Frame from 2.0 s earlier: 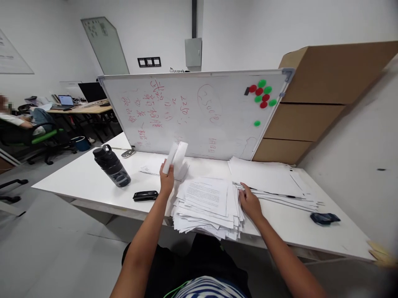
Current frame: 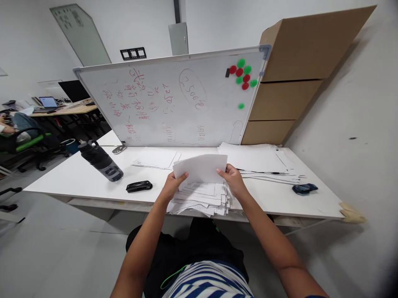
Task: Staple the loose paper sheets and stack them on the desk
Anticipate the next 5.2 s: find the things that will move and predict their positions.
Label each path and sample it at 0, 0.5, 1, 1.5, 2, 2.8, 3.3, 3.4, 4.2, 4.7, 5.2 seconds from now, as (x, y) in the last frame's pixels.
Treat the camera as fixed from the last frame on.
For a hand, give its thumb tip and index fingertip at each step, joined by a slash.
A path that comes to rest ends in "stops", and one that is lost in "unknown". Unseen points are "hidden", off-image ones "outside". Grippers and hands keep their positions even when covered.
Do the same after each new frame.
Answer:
set of white paper sheets: (200, 168) (202, 174) (203, 173) (203, 174) (199, 183) (198, 182) (173, 183) (171, 183) (164, 189) stops
left hand: (188, 174)/(187, 171) (187, 175)/(188, 171) (187, 173)/(190, 172) (189, 174)/(190, 172) (185, 177)/(186, 178) (148, 179)/(142, 172) (146, 188)/(142, 181) (146, 188)/(142, 181) (148, 189)/(143, 181) (146, 179)/(145, 184) (147, 180)/(146, 185)
right hand: (218, 169)/(218, 165) (218, 172)/(218, 168) (217, 172)/(217, 168) (216, 174)/(216, 170) (214, 177)/(213, 175) (210, 177)/(211, 175) (183, 175)/(184, 173) (179, 176)/(180, 173) (170, 178)/(173, 180) stops

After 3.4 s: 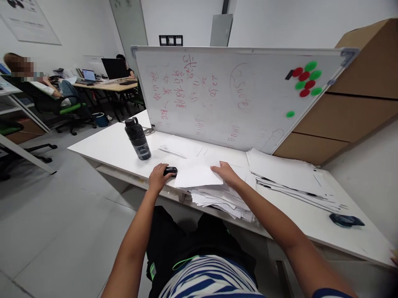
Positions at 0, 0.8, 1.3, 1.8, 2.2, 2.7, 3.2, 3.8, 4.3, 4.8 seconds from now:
set of white paper sheets: (198, 174) (189, 178) (189, 177) (190, 178) (191, 177) (191, 177) (191, 177) (189, 178) (202, 168) (204, 172)
left hand: (172, 173)/(169, 165) (174, 173)/(170, 165) (175, 164)/(171, 168) (175, 165)/(172, 170) (175, 166)/(173, 169) (175, 167)/(174, 170) (175, 167)/(173, 169) (172, 162)/(169, 162) (160, 164)/(161, 163) (160, 164)/(160, 163)
right hand: (210, 169)/(210, 167) (200, 169)/(201, 171) (201, 169)/(201, 171) (202, 169)/(202, 172) (203, 169)/(202, 171) (203, 169)/(201, 171) (203, 169)/(202, 171) (202, 171)/(201, 173) (215, 163)/(215, 167) (222, 168)/(221, 173)

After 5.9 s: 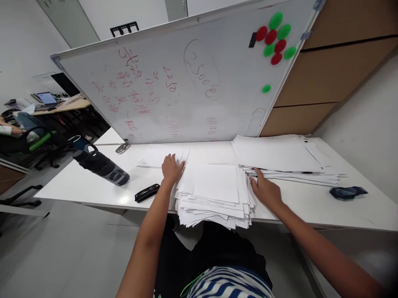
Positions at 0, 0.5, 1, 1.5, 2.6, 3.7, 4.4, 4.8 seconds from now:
set of white paper sheets: (161, 157) (162, 157) (162, 155) (166, 155) (214, 197) (213, 197) (209, 194) (219, 201)
left hand: (181, 163)/(174, 157) (171, 160)/(170, 156) (168, 160)/(171, 165) (171, 160)/(172, 160) (202, 230)/(208, 220) (213, 229)/(219, 212) (224, 233)/(229, 218) (235, 245)/(226, 215)
right hand: (251, 178)/(255, 169) (251, 178)/(255, 169) (251, 179)/(255, 170) (251, 178)/(255, 169) (237, 197)/(226, 199) (232, 207)/(229, 204) (228, 222)/(236, 200) (242, 214)/(236, 204)

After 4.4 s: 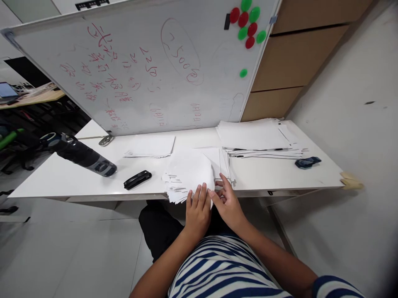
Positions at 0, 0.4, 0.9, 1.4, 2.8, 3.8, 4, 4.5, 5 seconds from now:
set of white paper sheets: (194, 171) (202, 176) (199, 161) (202, 160) (182, 175) (159, 175) stops
left hand: (208, 203)/(212, 190) (217, 210)/(209, 186) (179, 161)/(179, 158) (187, 167)/(184, 161) (143, 179)/(138, 174) (143, 179)/(139, 175) (143, 179)/(139, 176) (140, 174)/(140, 176) (148, 161)/(143, 165)
right hand: (211, 192)/(218, 175) (222, 184)/(217, 178) (219, 156)/(219, 154) (219, 162)/(217, 159) (201, 168)/(199, 163) (180, 167)/(176, 163) (179, 167)/(174, 164) (168, 164)/(170, 166) (172, 165)/(171, 166)

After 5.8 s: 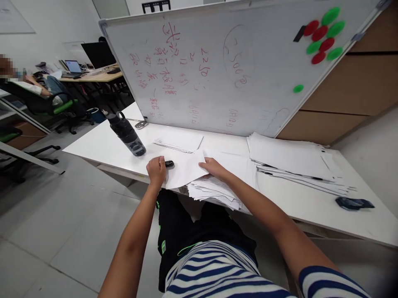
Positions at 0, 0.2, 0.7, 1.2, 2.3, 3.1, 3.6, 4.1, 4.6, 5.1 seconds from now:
set of white paper sheets: (185, 170) (185, 172) (203, 162) (227, 165) (223, 162) (223, 162) (223, 162) hidden hidden hidden
set of white paper sheets: (179, 141) (179, 141) (179, 141) (179, 141) (179, 141) (176, 139) (176, 136) (244, 154) (229, 163) (226, 161)
left hand: (161, 158)/(164, 158) (163, 162)/(164, 166) (162, 162)/(163, 167) (162, 161)/(162, 166) (197, 150)/(194, 143) (191, 143)/(191, 146) (189, 140)/(188, 142) (257, 190)/(260, 189) (216, 157)/(211, 151) (218, 158)/(215, 157)
right hand: (197, 165)/(196, 165) (199, 165)/(199, 168) (220, 160)/(219, 163) (244, 166)/(244, 162) (261, 175)/(267, 168) (261, 174)/(267, 166) (262, 173)/(269, 165) (263, 170)/(257, 163) (260, 171)/(253, 166) (245, 166)/(243, 164)

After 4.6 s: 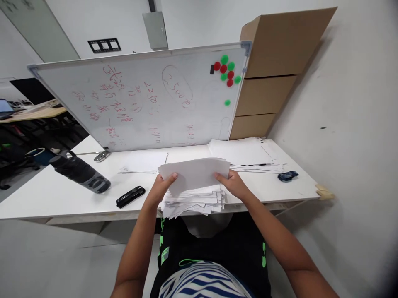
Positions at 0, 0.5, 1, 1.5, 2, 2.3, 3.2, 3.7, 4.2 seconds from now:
black stapler: (131, 196) (131, 196) (131, 196) (131, 196) (135, 194) (136, 197) stops
set of white paper sheets: (194, 175) (193, 173) (202, 187) (207, 197) (190, 192) (166, 190) (158, 195) (163, 195) (163, 194)
left hand: (178, 174)/(176, 168) (183, 174)/(182, 173) (186, 185)/(185, 185) (184, 192)/(185, 193) (137, 195)/(131, 191) (137, 198)/(132, 193) (140, 200)/(135, 192) (144, 175)/(145, 176) (151, 177)/(148, 178)
right hand: (215, 175)/(212, 173) (206, 175)/(206, 172) (215, 185)/(215, 182) (220, 196)/(220, 194) (204, 188)/(203, 187) (178, 186)/(177, 183) (169, 185)/(171, 180) (175, 181)/(177, 178) (175, 183)/(175, 180)

